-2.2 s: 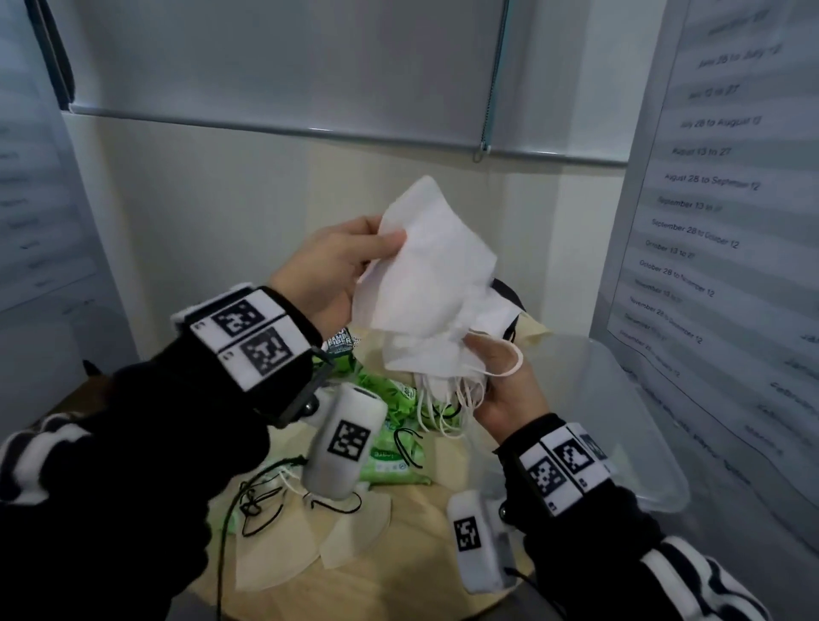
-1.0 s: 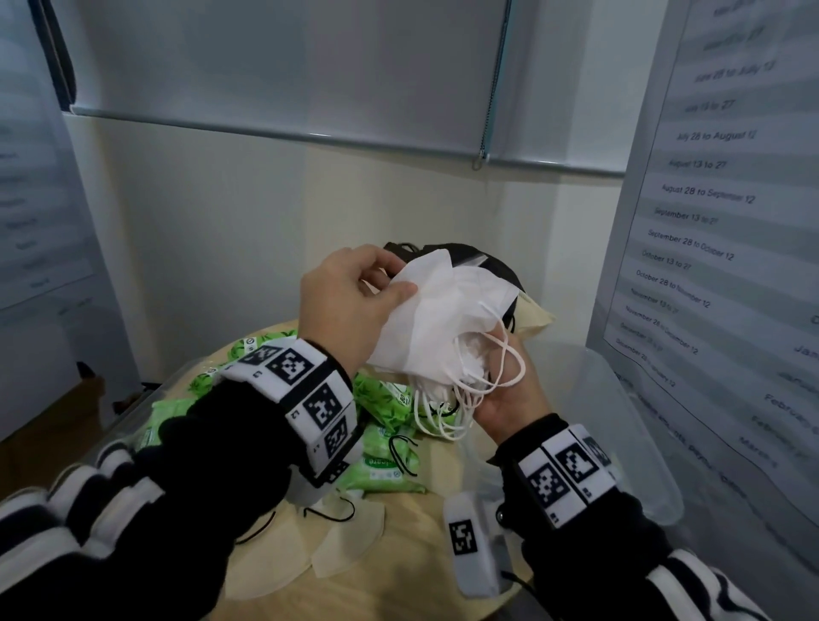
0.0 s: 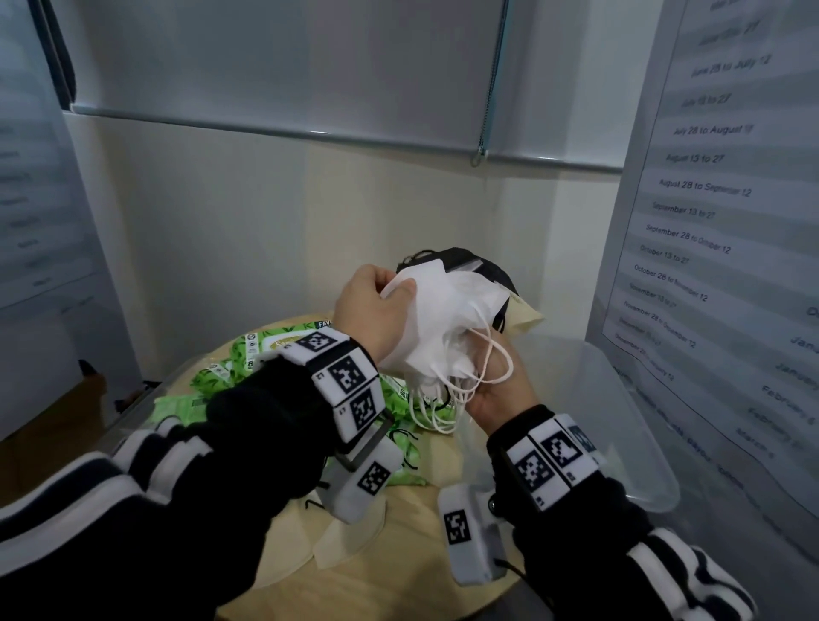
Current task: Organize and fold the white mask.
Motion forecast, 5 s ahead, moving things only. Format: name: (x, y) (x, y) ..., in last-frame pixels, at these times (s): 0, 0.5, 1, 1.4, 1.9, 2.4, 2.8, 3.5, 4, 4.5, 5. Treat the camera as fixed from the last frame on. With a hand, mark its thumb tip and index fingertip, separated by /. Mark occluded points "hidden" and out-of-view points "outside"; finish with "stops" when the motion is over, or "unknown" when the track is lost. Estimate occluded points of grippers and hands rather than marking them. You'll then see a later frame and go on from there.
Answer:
stack of white, black and beige masks: (468, 307) (474, 294) (473, 310) (451, 353) (455, 345) (449, 349) (448, 349) (472, 335) (452, 332) (441, 358) (434, 397)
white folded mask: (429, 314) (422, 304) (397, 297) (354, 286) (425, 347) (432, 341) (420, 345) (332, 275) (361, 356) (358, 388) (398, 313)
left hand: (405, 273)/(397, 280) (434, 264)/(418, 251) (386, 243)/(387, 243) (376, 248)/(379, 247) (444, 287)/(445, 291) (449, 301)/(426, 274) (429, 301)/(416, 291) (308, 236)/(302, 212) (403, 311)/(393, 325) (392, 353)/(389, 350) (404, 288)/(414, 266)
right hand: (455, 314)/(435, 307) (460, 303)/(448, 296) (467, 309)/(434, 311) (466, 338)/(447, 338) (462, 310)/(446, 318) (462, 305)/(425, 304) (460, 317)/(431, 309) (486, 350)/(484, 339) (460, 340)/(455, 329) (448, 362)/(443, 352) (458, 360)/(439, 361)

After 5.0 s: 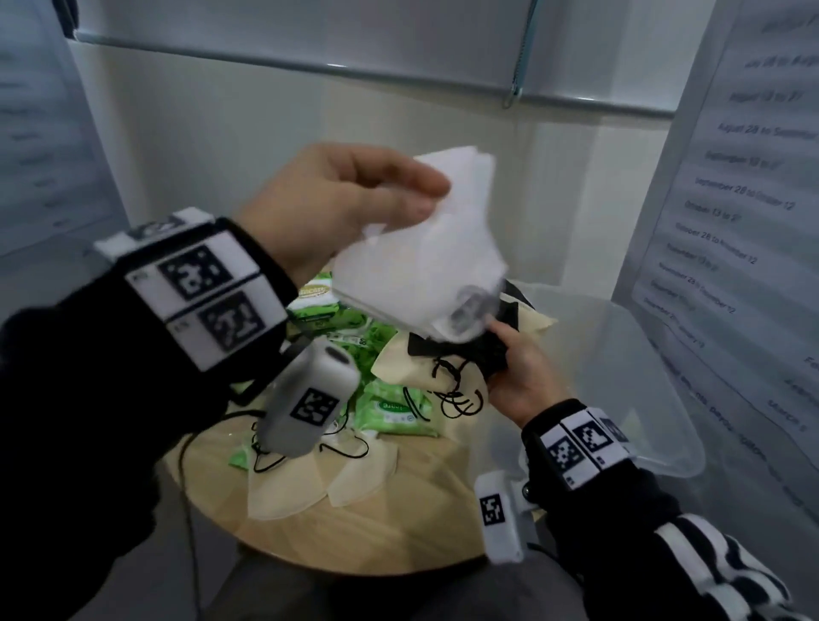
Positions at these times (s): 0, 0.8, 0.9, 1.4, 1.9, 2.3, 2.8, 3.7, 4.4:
stack of white, black and beige masks: (454, 348) (464, 313) (461, 314) (461, 321) (470, 317) stops
white folded mask: hidden hidden hidden hidden (322, 367) (320, 415) (326, 404) (324, 400) (310, 371)
beige mask with black loops: (284, 487) (284, 487) (284, 487) (284, 487) (287, 420) (272, 494) stops
left hand: (430, 221)/(444, 196) (320, 418)/(316, 425) (322, 423)/(325, 421) (317, 411)/(318, 410) (294, 343)/(306, 330) (323, 365)/(321, 355) (317, 450)/(321, 403) (291, 355)/(312, 354) (331, 412)/(317, 399)
right hand: (482, 311)/(462, 311) (467, 316)/(455, 306) (465, 317)/(455, 306) (464, 319)/(461, 312) (474, 320)/(467, 308) (478, 319)/(467, 307) (481, 322)/(469, 311) (476, 316)/(467, 306) (480, 323)/(464, 311)

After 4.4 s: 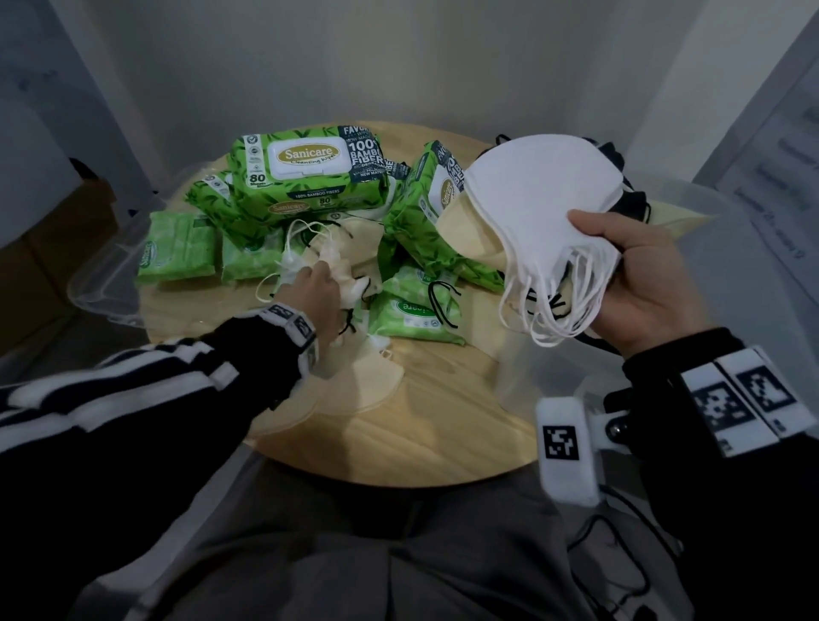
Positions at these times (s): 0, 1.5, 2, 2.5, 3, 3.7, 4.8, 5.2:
stack of white, black and beige masks: (544, 209) (577, 227) (588, 225) (564, 211) (539, 217) (538, 210) (508, 214) (513, 230)
white folded mask: (314, 262) (394, 203) (420, 131) (519, 184) (478, 70) (503, 206) (496, 205) hidden
left hand: (340, 312)/(324, 296) (427, 174)/(378, 171) (433, 78)/(424, 90) (523, 121)/(498, 126) outside (565, 148)/(562, 122) (535, 125)/(499, 147) (355, 313)/(352, 310)
right hand: (566, 219)/(528, 196) (598, 231)/(578, 209) (605, 228)/(581, 209) (578, 215)/(540, 193) (554, 208)/(537, 186) (542, 210)/(525, 176) (582, 133)/(504, 146) (512, 225)/(508, 215)

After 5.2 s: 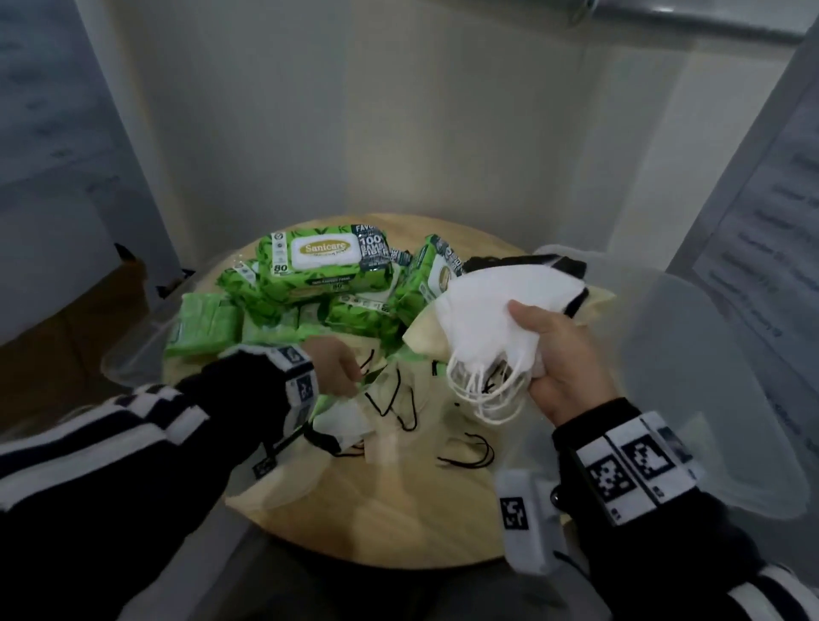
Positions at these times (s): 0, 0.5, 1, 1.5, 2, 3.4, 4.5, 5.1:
stack of white, black and beige masks: (502, 314) (544, 305) (574, 292) (580, 295) (574, 297) (540, 339) (595, 321) (557, 302)
white folded mask: (343, 423) (368, 368) (359, 284) (326, 372) (317, 302) (360, 416) (359, 296) (329, 48)
white folded mask: hidden hidden hidden hidden hidden hidden (390, 341) (419, 190)
black folded mask: (320, 439) (320, 439) (320, 439) (320, 439) (320, 439) hidden (376, 390) (381, 429)
left hand: (361, 385)/(358, 382) (359, 395)/(357, 381) (363, 305)/(357, 303) (330, 402)/(299, 376) (321, 321)/(298, 310) (347, 416)/(332, 400) (376, 324)/(346, 327) (420, 186)/(395, 177)
right hand: (500, 310)/(497, 300) (540, 301)/(521, 290) (573, 287)/(556, 278) (578, 287)/(558, 276) (574, 288)/(545, 270) (543, 323)/(519, 311) (603, 301)/(578, 286) (564, 287)/(544, 282)

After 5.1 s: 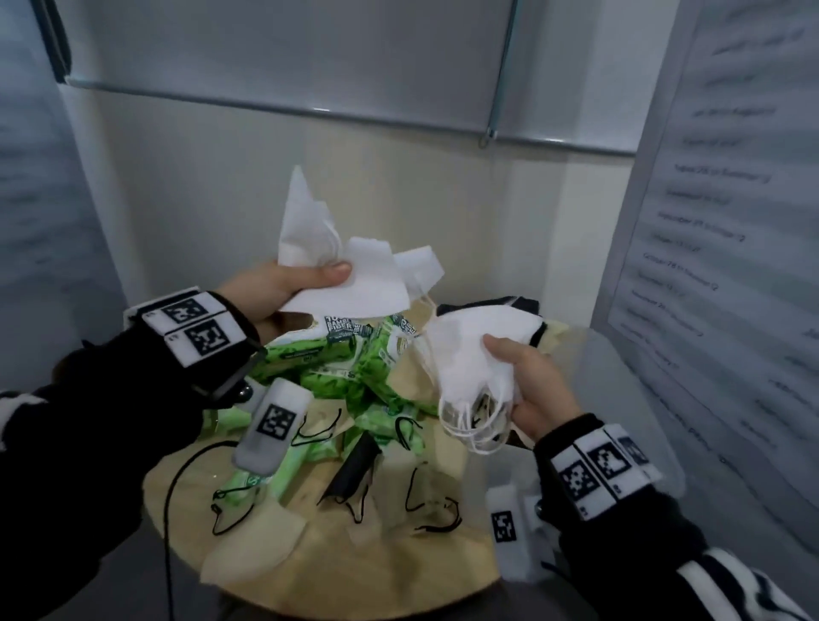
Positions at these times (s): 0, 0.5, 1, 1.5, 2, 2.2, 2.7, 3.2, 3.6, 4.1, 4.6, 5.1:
stack of white, black and beige masks: (476, 352) (454, 311) (449, 307) (469, 300) (464, 299) (470, 299) (475, 304) (483, 307) (477, 306) (454, 299) (469, 317) (464, 307)
white folded mask: (311, 230) (408, 239) (393, 201) (357, 207) (410, 275) (432, 266) (427, 272) (331, 249) (322, 274) (366, 234) hidden hidden
white folded mask: (365, 282) (418, 313) (406, 291) (438, 280) hidden hidden hidden (456, 284) (449, 283) (425, 276) (344, 307) (393, 344)
left hand: (364, 280)/(349, 274) (415, 285)/(390, 245) (420, 238)/(400, 240) (374, 201)/(368, 241) (437, 283)/(415, 257) (442, 291)/(428, 223) (419, 266)/(419, 247) (301, 253)/(336, 251) (341, 232)/(337, 260) (384, 235)/(376, 255) (360, 261)/(357, 272) (415, 291)/(398, 293)
right hand: (476, 341)/(467, 339) (476, 249)/(414, 258) (440, 291)/(415, 277) (471, 287)/(448, 281) (454, 290)/(429, 279) (453, 299)/(439, 289) (464, 296)/(449, 288) (484, 300)/(462, 294) (474, 293)/(457, 293) (453, 285)/(435, 276) (475, 307)/(476, 306) (444, 308)/(441, 285)

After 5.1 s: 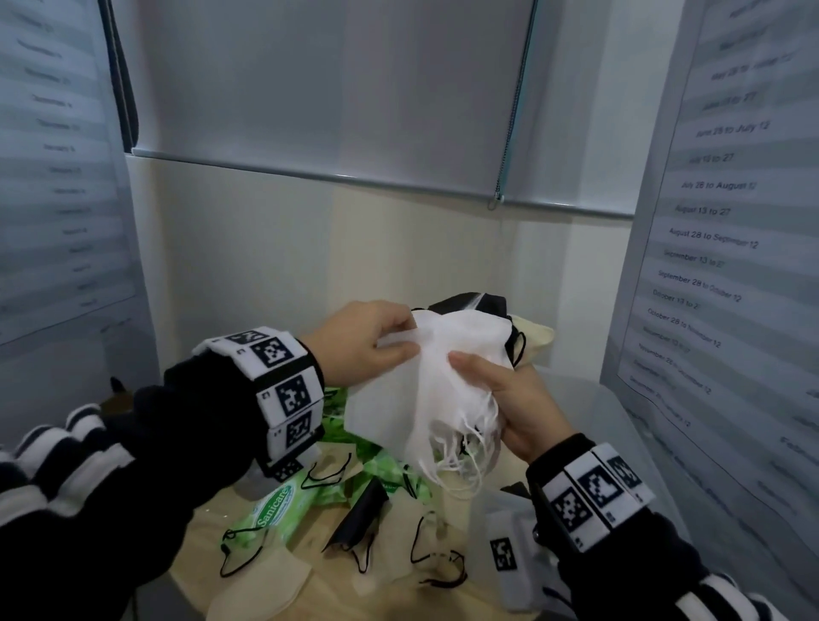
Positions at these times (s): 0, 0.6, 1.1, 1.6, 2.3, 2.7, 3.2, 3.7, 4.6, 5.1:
stack of white, black and beige masks: (468, 359) (471, 374) (471, 366) (479, 363) (448, 372) (452, 380) (437, 389) (446, 392) (454, 392) (457, 370)
white folded mask: hidden hidden hidden (355, 273) (442, 331) (407, 315) (418, 336) (444, 344) (355, 361) (428, 390)
white folded mask: (403, 391) (401, 408) (401, 401) hidden hidden hidden hidden hidden hidden hidden
left hand: (424, 343)/(409, 344) (435, 357)/(414, 344) (423, 358)/(410, 330) (358, 268)/(364, 246) (433, 311)/(440, 311) (383, 282)/(381, 285) (394, 309)/(392, 310) (397, 304)/(411, 304) (387, 300)/(371, 314) (453, 356)/(448, 352)
right hand: (450, 359)/(448, 337) (454, 377)/(451, 349) (458, 363)/(455, 336) (499, 343)/(479, 334) (480, 313)/(442, 322) (468, 347)/(448, 346) (453, 331)/(426, 333) (454, 365)/(440, 358) (464, 369)/(467, 362) (451, 346)/(444, 332)

